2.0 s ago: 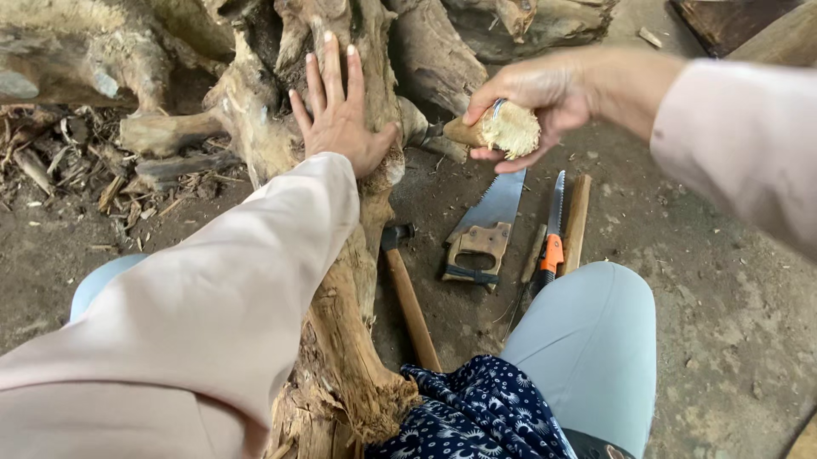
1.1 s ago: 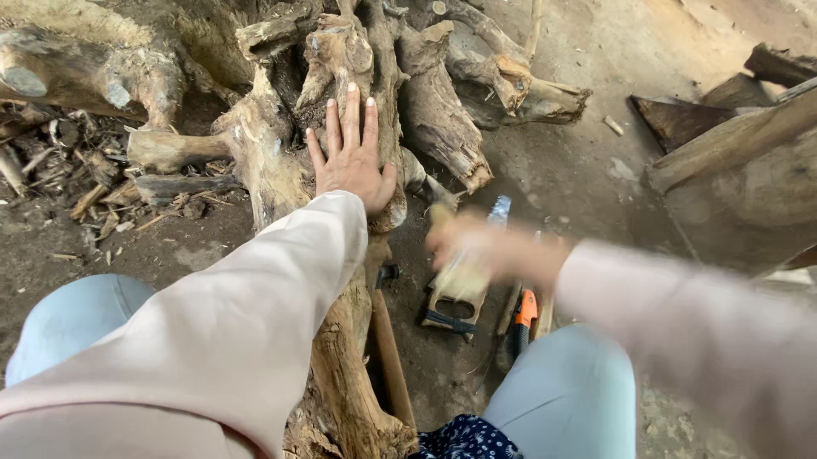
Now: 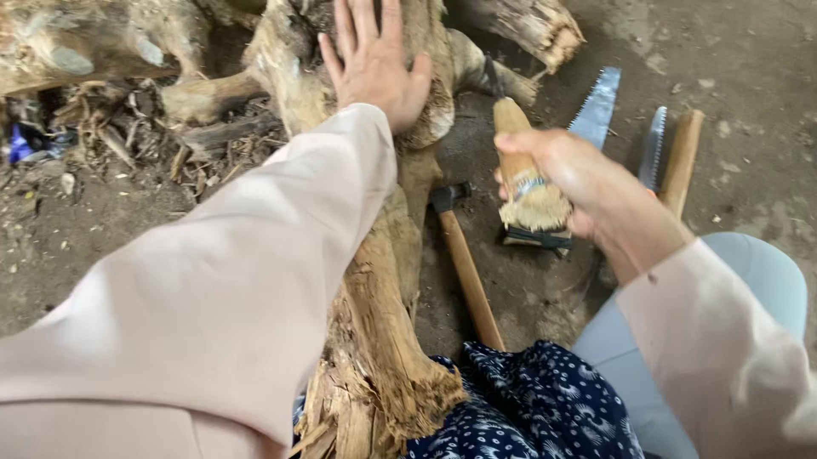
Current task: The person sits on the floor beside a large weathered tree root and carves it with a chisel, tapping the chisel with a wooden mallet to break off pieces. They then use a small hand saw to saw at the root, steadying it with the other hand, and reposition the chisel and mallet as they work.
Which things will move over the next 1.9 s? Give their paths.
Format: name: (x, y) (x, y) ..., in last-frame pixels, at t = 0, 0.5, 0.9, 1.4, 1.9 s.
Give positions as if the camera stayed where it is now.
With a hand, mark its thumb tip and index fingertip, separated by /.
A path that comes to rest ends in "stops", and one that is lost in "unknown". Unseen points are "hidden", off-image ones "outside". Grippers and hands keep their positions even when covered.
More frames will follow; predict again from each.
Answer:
wooden-handled chisel: (513, 138) (475, 174) (512, 199) (495, 182) (491, 173)
left hand: (420, 55)/outside (420, 60)/outside (417, 64)/(390, 1) (410, 65)/(390, 15) (416, 68)/outside
right hand: (489, 146)/(488, 163) (453, 225)/(487, 210) (498, 229)/(495, 230) (490, 216)/(488, 218) (488, 185)/(490, 194)

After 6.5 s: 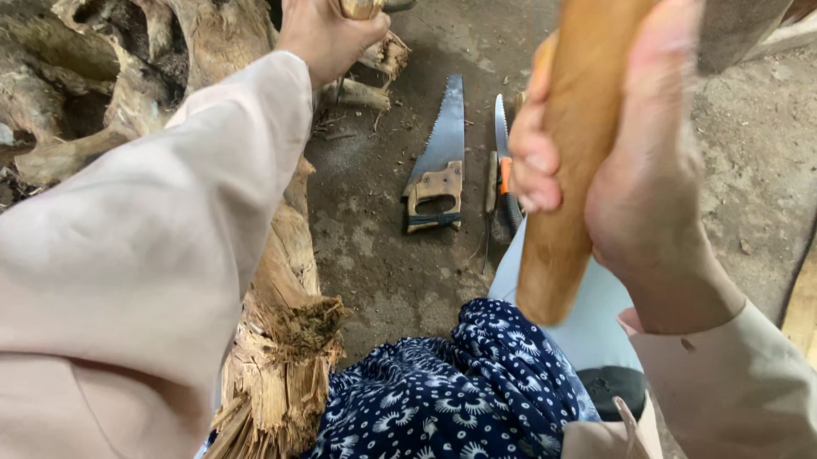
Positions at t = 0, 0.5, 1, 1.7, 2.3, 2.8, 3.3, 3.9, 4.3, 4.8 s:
wooden-handled chisel: (357, 10) (363, 8) (366, 6) outside outside outside outside (373, 0) stops
wooden-handled hammer: (587, 102) (609, 97) (578, 82) (527, 115) (627, 74) (590, 87) (586, 85) (694, 16) (507, 115) (484, 130)
right hand: (665, 31)/(538, 125) (635, 64)/(524, 122) (630, 84)/(519, 125) (585, 62)/(505, 150) (682, 15)/(562, 114) (666, 9)/(548, 97) outside/(538, 104) (671, 7)/(567, 90) (564, 62)/(494, 151) (534, 92)/(481, 169)

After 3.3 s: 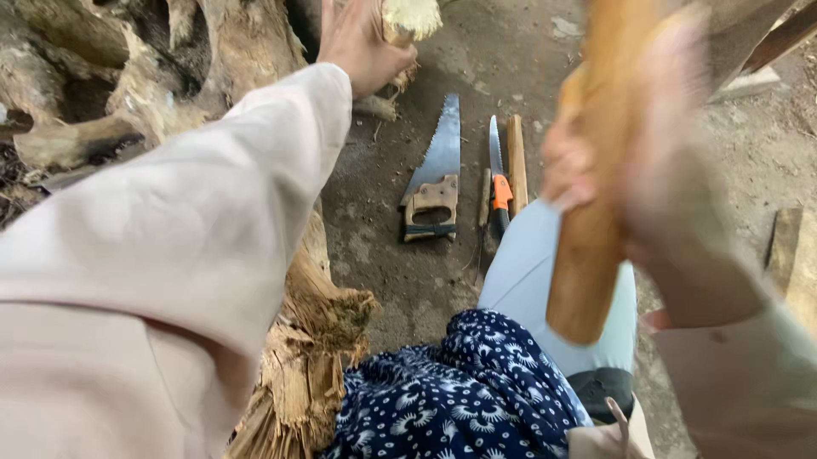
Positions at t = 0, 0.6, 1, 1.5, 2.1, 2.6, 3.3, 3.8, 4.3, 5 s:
wooden-handled chisel: (401, 28) (400, 32) (399, 33) (403, 36) (402, 34) (404, 43) (403, 45) (403, 48) (407, 56) (401, 58)
wooden-handled hammer: (606, 134) (708, 72) (530, 140) (502, 152) (542, 134) (516, 163) (648, 119) (531, 149) (513, 171) (531, 157)
left hand: (412, 49)/(411, 15) (413, 56)/(415, 22) (415, 57)/(414, 19) (411, 52)/(412, 24) (415, 57)/(418, 28) (416, 61)/(413, 17) (414, 67)/(412, 26) (414, 71)/(411, 29) (418, 77)/(414, 34) (410, 90)/(394, 36)
right hand: (665, 71)/(563, 144) (683, 85)/(587, 135) (585, 112)/(514, 179) (555, 132)/(500, 193) (605, 104)/(527, 171) (571, 122)/(509, 191) (699, 63)/(575, 142) (590, 118)/(516, 193) (559, 150)/(498, 214) (558, 153)/(496, 203)

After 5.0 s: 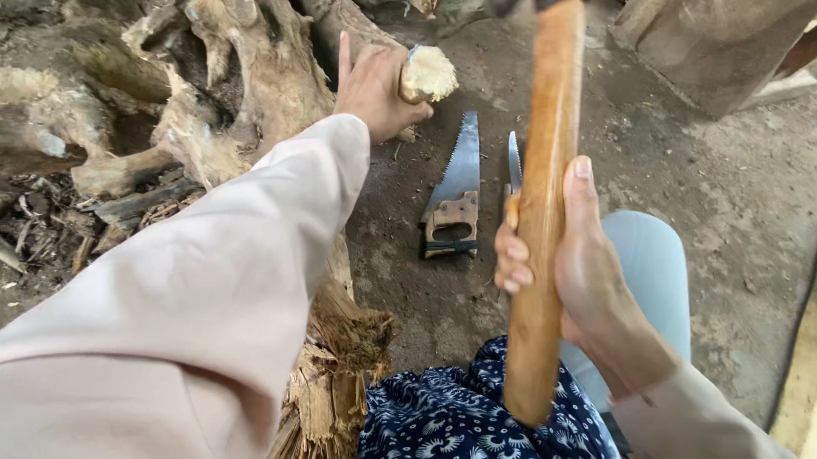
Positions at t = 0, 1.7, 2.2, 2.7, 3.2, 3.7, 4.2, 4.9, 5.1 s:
wooden-handled chisel: (419, 82) hidden (384, 130) (375, 182) (394, 162) (385, 151) (378, 46) (391, 72) (376, 117)
wooden-handled hammer: (546, 185) (394, 290) stops
left hand: (427, 111)/(411, 61) (355, 144)/(279, 60) (352, 147)/(277, 64) (350, 150)/(278, 66) (350, 151)/(276, 63) (349, 139)/(276, 66) (326, 110)/(277, 62) stops

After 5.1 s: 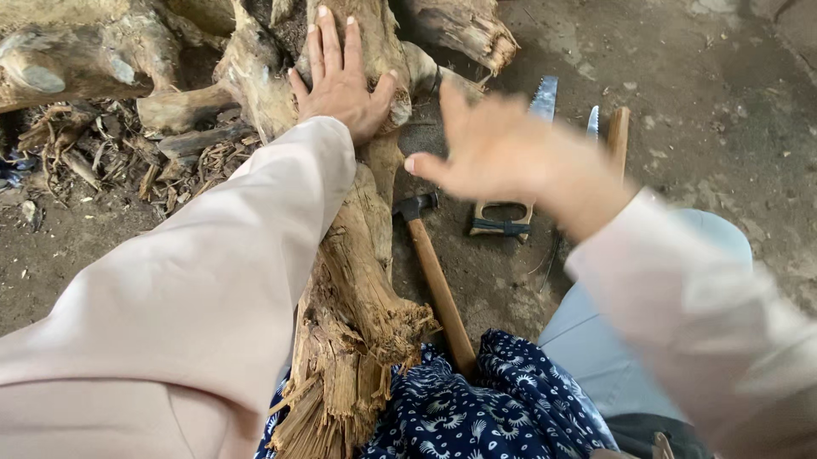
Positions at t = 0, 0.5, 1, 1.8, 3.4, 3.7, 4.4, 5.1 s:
wooden-handled chisel: (447, 87) (421, 166) (464, 126) (473, 158) (461, 230) stops
orange and black pruning saw: (594, 125) (594, 125) (594, 125) (594, 125) (590, 184) (527, 169) (445, 125) (442, 114)
right hand: (431, 156)/(458, 85) (390, 247)/(404, 235) (464, 134)/(459, 160) (458, 220)/(462, 217) (573, 216)/(591, 224) (534, 215)/(511, 229) (447, 157)/(436, 188) (457, 139)/(444, 174)

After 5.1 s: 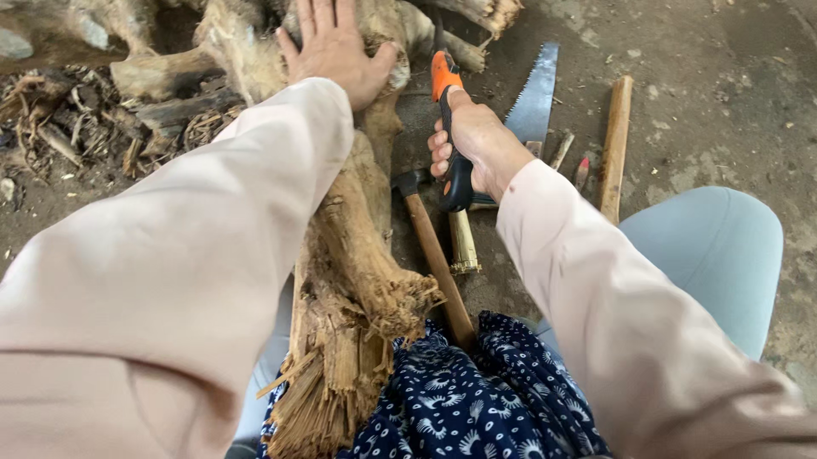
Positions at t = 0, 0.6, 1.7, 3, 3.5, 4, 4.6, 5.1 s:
orange and black pruning saw: (444, 77) (447, 130) (443, 108) (458, 75) (449, 44) (454, 56) (454, 56) (446, 50)
right hand: (459, 105)/(445, 143) (459, 136)/(448, 171) (442, 183)/(455, 155) (482, 87)/(457, 66) (475, 72)/(473, 45) (475, 88)/(470, 58) (476, 96)/(469, 61) (461, 93)/(463, 61)

